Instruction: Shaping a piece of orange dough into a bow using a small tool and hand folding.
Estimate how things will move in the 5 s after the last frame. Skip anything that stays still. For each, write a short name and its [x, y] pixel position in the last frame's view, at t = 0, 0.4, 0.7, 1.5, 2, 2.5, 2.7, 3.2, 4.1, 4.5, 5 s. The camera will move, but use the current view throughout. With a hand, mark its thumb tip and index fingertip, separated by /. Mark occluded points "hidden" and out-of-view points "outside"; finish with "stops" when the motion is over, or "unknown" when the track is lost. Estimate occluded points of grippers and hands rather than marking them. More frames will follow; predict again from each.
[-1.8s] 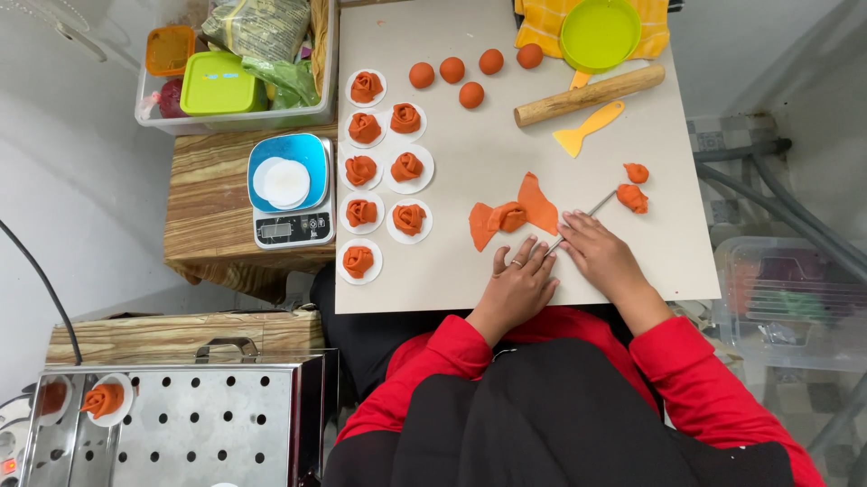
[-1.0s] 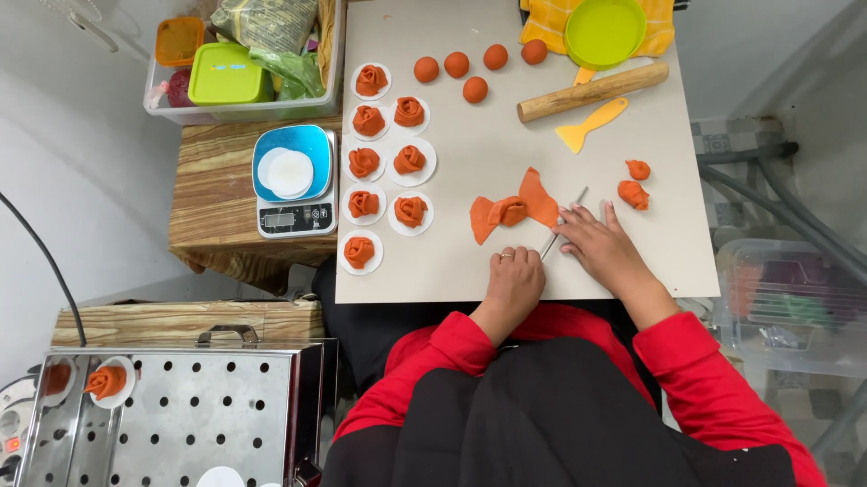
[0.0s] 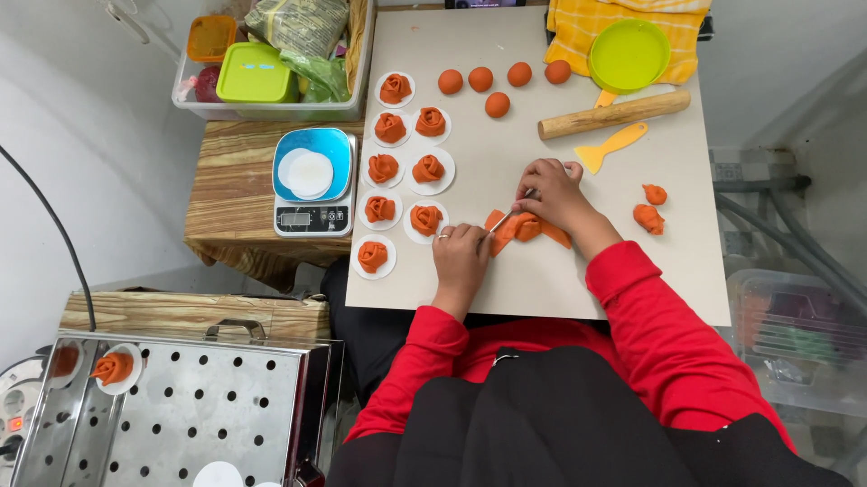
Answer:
thin metal stick: [509, 215] [499, 201] [493, 199] [498, 228] [521, 255] [523, 252] [525, 254] [534, 261] [559, 271] [575, 258] [588, 218]
left hand: [489, 238]/[486, 238] [484, 229]/[476, 234] [481, 224]/[473, 229] [476, 221]/[476, 219] [489, 250]/[497, 215] [483, 265]/[487, 229] [481, 274]/[485, 236] [481, 281]/[481, 249] [492, 231]/[493, 210] [499, 230]/[496, 211] [505, 230]/[497, 209]
right hand: [513, 205]/[522, 200] [501, 197]/[519, 187] [492, 189]/[513, 179] [529, 238]/[525, 237] [530, 260]/[522, 256] [535, 263]/[519, 260] [537, 264]/[518, 256] [529, 269]/[520, 265] [527, 271]/[528, 272] [582, 271]/[569, 272] [578, 255]/[563, 249]

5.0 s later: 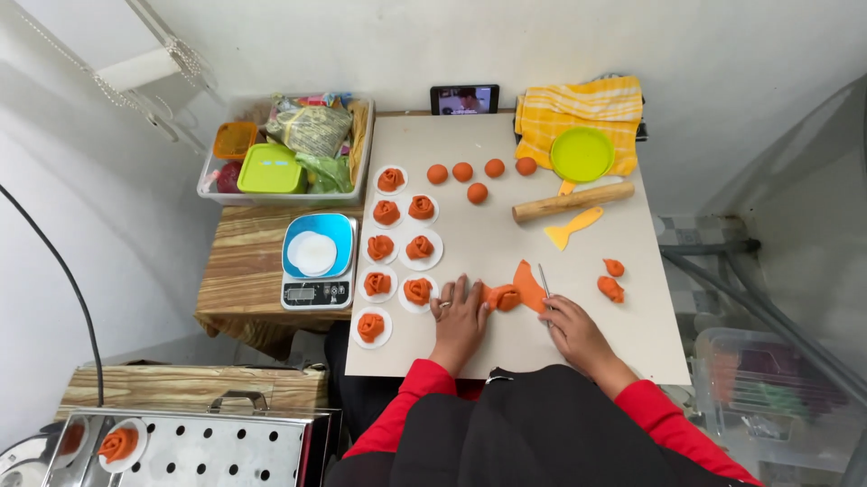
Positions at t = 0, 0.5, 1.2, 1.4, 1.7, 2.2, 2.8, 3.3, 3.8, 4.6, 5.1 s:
thin metal stick: [550, 306] [558, 299] [559, 288] [555, 277] [553, 265] [560, 251] stops
left hand: [488, 304]/[480, 285] [489, 303]/[481, 281] [484, 301]/[476, 279] [480, 301]/[474, 278] [479, 301]/[474, 279] [490, 305]/[487, 285] [496, 271]/[497, 261] [508, 260]/[511, 259] [505, 257]/[509, 258] [503, 257]/[510, 255] [519, 263]/[522, 259]
right hand: [554, 322]/[541, 317] [551, 322]/[546, 318] [570, 311]/[554, 303] [567, 295]/[546, 288] [557, 276]/[540, 273] [547, 306]/[546, 290] [534, 270]/[530, 261] [528, 261]/[529, 259] stops

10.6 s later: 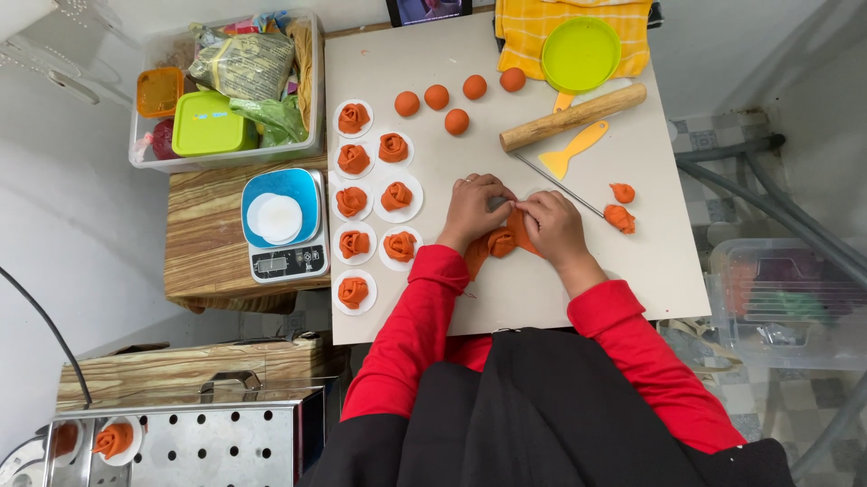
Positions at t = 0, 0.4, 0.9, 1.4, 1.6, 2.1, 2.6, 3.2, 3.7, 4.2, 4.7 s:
right hand: [529, 208]/[520, 207] [531, 207]/[523, 199] [531, 209]/[522, 198] [530, 213]/[520, 202] [527, 210]/[520, 201] [522, 210]/[522, 202] [523, 213]/[523, 210] [524, 214]/[529, 218] [514, 214]/[527, 216] [517, 215]/[532, 223] [522, 215]/[539, 229]

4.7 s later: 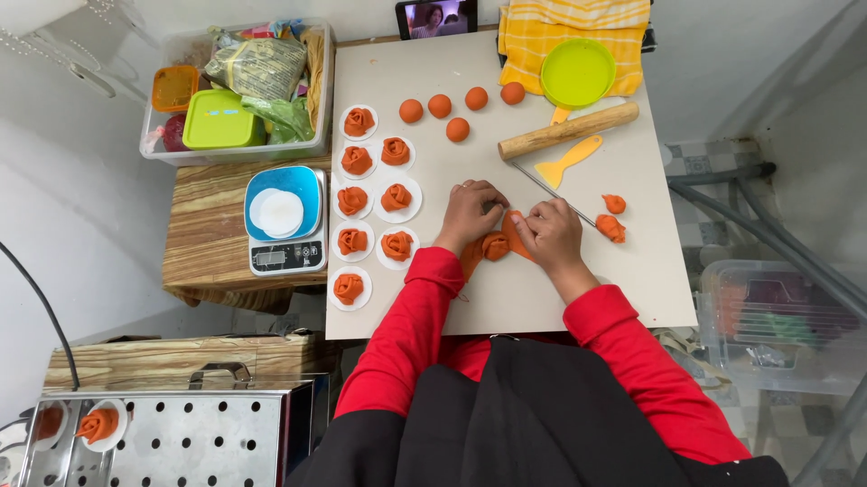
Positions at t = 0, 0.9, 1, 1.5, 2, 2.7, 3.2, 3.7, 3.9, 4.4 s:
right hand: [516, 218]/[531, 234] [512, 218]/[521, 224] [512, 216]/[524, 225] [509, 220]/[517, 212] [516, 217]/[518, 208] [520, 216]/[522, 212] [522, 217]/[521, 214] [527, 213]/[525, 212] stops

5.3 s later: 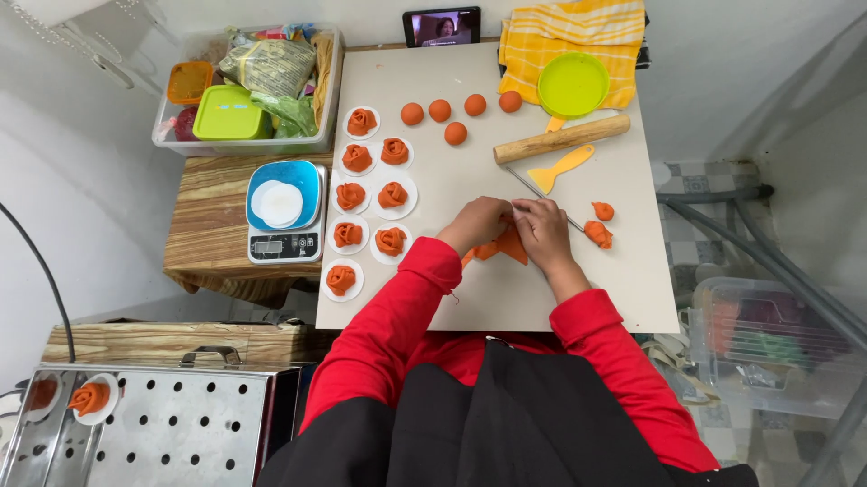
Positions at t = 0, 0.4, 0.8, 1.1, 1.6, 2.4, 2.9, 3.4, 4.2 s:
left hand: [502, 224]/[508, 219] [502, 228]/[505, 222] [499, 229]/[504, 221] [501, 231]/[503, 222] [502, 230]/[502, 224] [493, 226]/[496, 221] [484, 226]/[487, 223] [481, 224]/[481, 223] [467, 227]/[473, 219]
right hand: [517, 214]/[513, 219] [512, 238]/[514, 233] [514, 236]/[520, 225] [516, 239]/[518, 237] [512, 245]/[519, 242] [504, 246]/[509, 243] [493, 248]/[497, 243] [493, 249]/[494, 244] [489, 250]/[490, 241]

